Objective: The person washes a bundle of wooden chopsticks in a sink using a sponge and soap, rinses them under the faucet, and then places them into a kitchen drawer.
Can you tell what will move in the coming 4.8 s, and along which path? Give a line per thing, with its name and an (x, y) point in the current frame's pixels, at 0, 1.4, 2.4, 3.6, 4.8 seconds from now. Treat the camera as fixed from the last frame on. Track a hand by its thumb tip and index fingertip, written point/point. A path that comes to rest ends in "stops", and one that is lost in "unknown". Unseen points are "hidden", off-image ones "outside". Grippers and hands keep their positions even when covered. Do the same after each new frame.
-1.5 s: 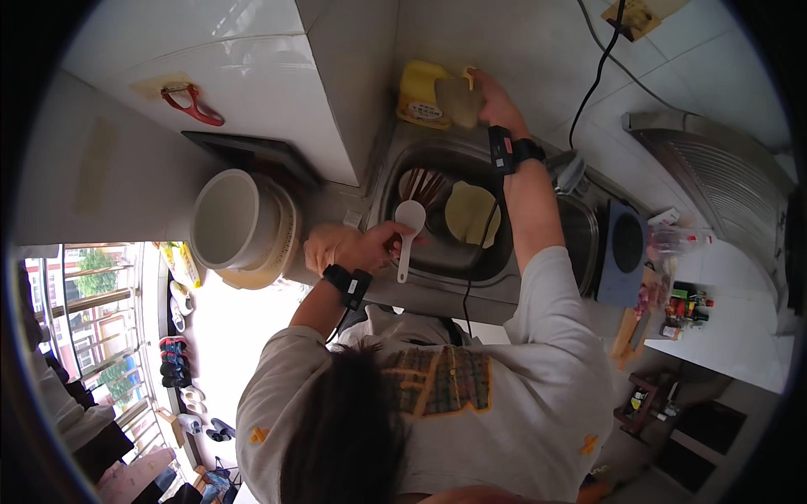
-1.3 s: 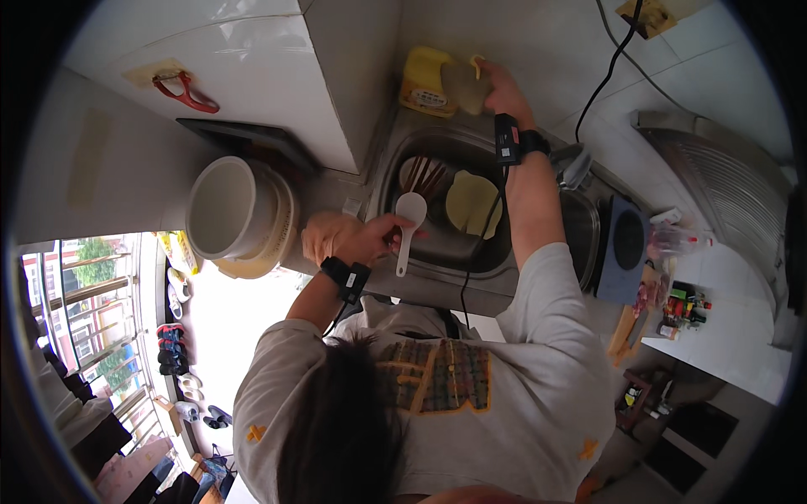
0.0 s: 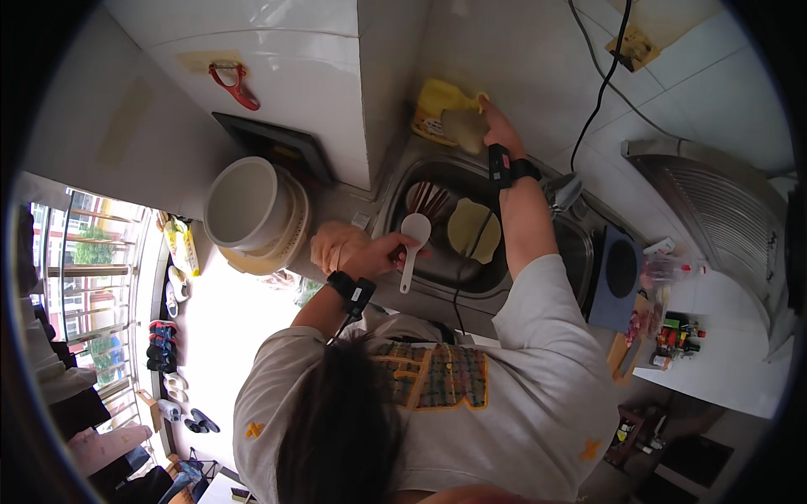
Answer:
white plastic rice paddle: (412, 243) (454, 253) (466, 246) (455, 244) (444, 236)
bundle of brown wooden chopsticks: (421, 212) (447, 222) (454, 216) (449, 216) (455, 205)
yellow-green dish sponge cloth: (463, 129) (477, 250) (476, 250) (483, 251) (473, 252)
left hand: (414, 243)/(419, 243) (458, 247)/(461, 248) (469, 240)/(473, 239) (458, 236)/(463, 240) (448, 228)/(453, 238)
right hand: (484, 97)/(472, 102) (501, 243)/(487, 234) (477, 245)/(463, 241) (497, 251)/(496, 242) (498, 234)/(486, 229)

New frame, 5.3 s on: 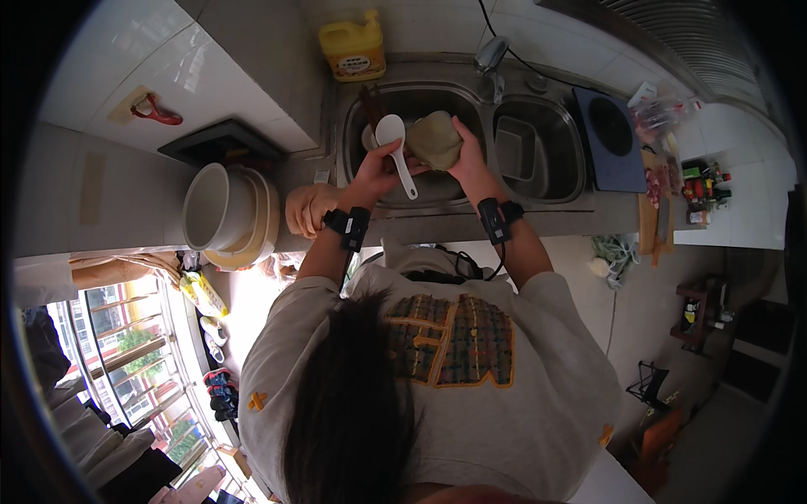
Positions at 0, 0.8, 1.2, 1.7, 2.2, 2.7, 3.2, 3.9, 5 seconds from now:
white plastic rice paddle: (395, 149) (407, 144) (404, 141) (412, 145) (417, 146) (414, 148) (420, 149) (404, 157) (413, 162)
bundle of brown wooden chopsticks: (376, 120) (383, 125) (382, 123) (392, 125) (394, 125) (394, 132) (402, 129) (387, 134) (396, 129)
yellow-green dish sponge cloth: (434, 140) (437, 151) (435, 146) (439, 146) (445, 141) (444, 145) (450, 151) (456, 151) (451, 145)
left hand: (399, 140)/(409, 139) (409, 137)/(416, 137) (405, 131)/(414, 135) (413, 137)/(423, 140) (422, 138)/(429, 141) (422, 141)/(428, 143) (424, 144)/(433, 144) (409, 151)/(418, 153) (418, 158)/(421, 156)
right hand: (454, 121)/(438, 119) (446, 147)/(438, 142) (451, 135)/(443, 132) (455, 127)/(441, 126) (462, 122)/(449, 121) (457, 128)/(441, 128) (456, 130)/(451, 132) (458, 131)/(455, 136) (450, 129)/(450, 130)

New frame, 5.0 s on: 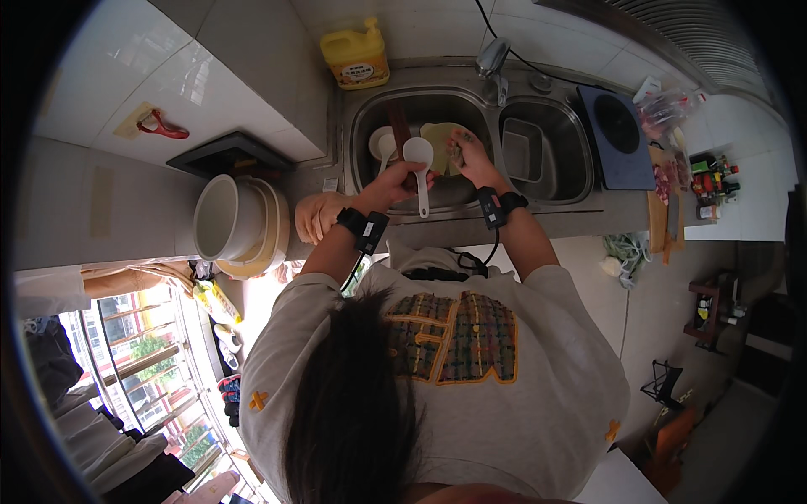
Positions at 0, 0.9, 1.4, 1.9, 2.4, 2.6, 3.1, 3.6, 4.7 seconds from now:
white plastic rice paddle: (420, 169) (419, 163) (422, 167) (436, 149) (439, 137) (444, 123) (432, 116) (440, 130) (447, 117)
bundle of brown wooden chopsticks: (401, 136) (399, 130) (410, 120) (426, 118) (422, 113) (422, 109) (412, 106) (421, 115) (417, 103)
yellow-green dish sponge cloth: (456, 150) (443, 134) (422, 126) (450, 123) (449, 131) (450, 134) (435, 127) (447, 133) (445, 125)
left hand: (425, 164)/(428, 162) (425, 159)/(426, 160) (429, 151)/(432, 153) (443, 150)/(443, 154) (436, 157)/(435, 161) (439, 153)/(438, 155) (429, 151)/(430, 150) (437, 155)/(434, 158) (434, 147)/(433, 148)
right hand: (455, 134)/(455, 135) (445, 128)/(446, 121) (426, 142)/(421, 123) (447, 125)/(444, 130) (449, 121)/(447, 129) (435, 128)/(432, 138) (441, 124)/(433, 127) (448, 124)/(446, 130) (443, 124)/(439, 123)

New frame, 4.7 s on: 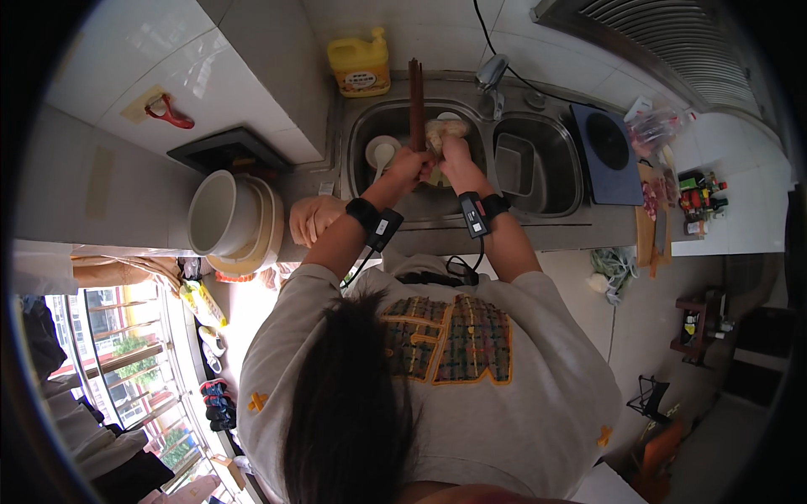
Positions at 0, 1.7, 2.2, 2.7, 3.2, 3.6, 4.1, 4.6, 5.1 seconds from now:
white plastic rice paddle: (445, 129) (429, 157) (430, 155) (425, 151) (435, 131) (420, 147) hidden hidden hidden
bundle of brown wooden chopsticks: (417, 113) (385, 114) (410, 118) (411, 114) (403, 116) (389, 156) (378, 160) (417, 130) (435, 144)
yellow-green dish sponge cloth: (443, 136) (435, 134) (456, 126) (444, 121) (427, 154) (422, 175) (418, 184) (423, 153) (444, 132)
left hand: (431, 156)/(430, 158) (403, 144)/(403, 155) (416, 168)/(407, 172) (411, 163)/(404, 163) (410, 160)/(405, 162) (395, 191)/(388, 193) (386, 193)/(384, 197) (409, 165)/(410, 182) (433, 174)/(425, 181)
right hand: (440, 135)/(437, 134) (440, 128)/(437, 125) (455, 127)/(454, 127) (446, 118)/(445, 123) (424, 151)/(423, 149) (424, 171)/(429, 172) (414, 186)/(418, 183) (432, 142)/(419, 144) (442, 126)/(433, 129)

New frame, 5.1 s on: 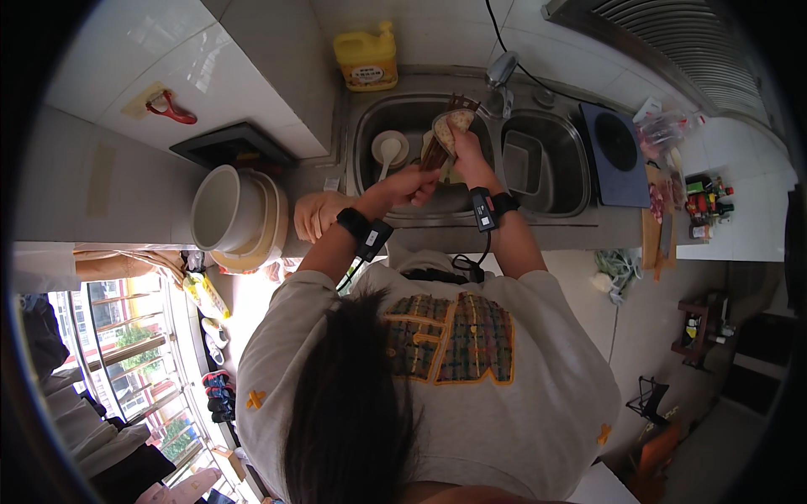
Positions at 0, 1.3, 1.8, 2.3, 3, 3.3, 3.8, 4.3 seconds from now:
bundle of brown wooden chopsticks: (441, 141) (431, 119) (425, 145) (427, 126) (430, 144) (439, 139) (425, 147) (422, 153)
yellow-green dish sponge cloth: (450, 129) (427, 146) (439, 123) (415, 130) (438, 120) (455, 121) (441, 117) (451, 130)
left hand: (439, 172)/(431, 179) (426, 174)/(431, 175) (426, 169)/(418, 179) (425, 165)/(412, 177) (429, 167)/(414, 172) (431, 172)/(417, 179) (423, 170)/(404, 173) (403, 177)/(391, 168)
right hand: (449, 122)/(439, 125) (430, 137)/(420, 138) (443, 113)/(434, 116) (413, 123)/(414, 121) (442, 109)/(437, 116) (464, 105)/(444, 108) (456, 101)/(441, 104) (456, 119)/(456, 127)

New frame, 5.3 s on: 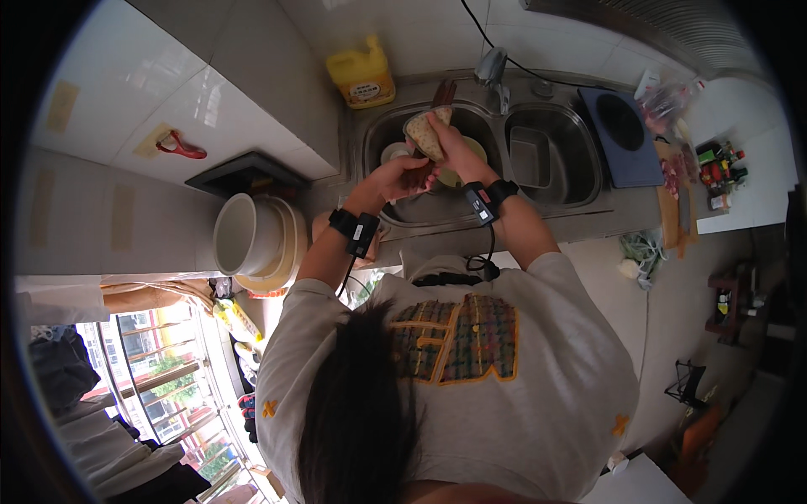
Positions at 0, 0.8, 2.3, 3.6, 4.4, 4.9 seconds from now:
bundle of brown wooden chopsticks: (432, 129) (428, 130) (441, 119) (415, 132) (417, 118) (413, 123)
yellow-green dish sponge cloth: (426, 131) (424, 147) (442, 142) (433, 143) (419, 148) (415, 149)
left hand: (427, 159)/(435, 164) (423, 171)/(433, 177) (421, 158)/(428, 168) (417, 168)/(422, 169) (420, 170)/(425, 169) (412, 168)/(424, 174)
right hand: (432, 115)/(418, 124) (419, 133)/(415, 137) (441, 118)/(427, 117) (426, 131)/(422, 128) (413, 143)/(405, 141) (406, 145)/(399, 147)

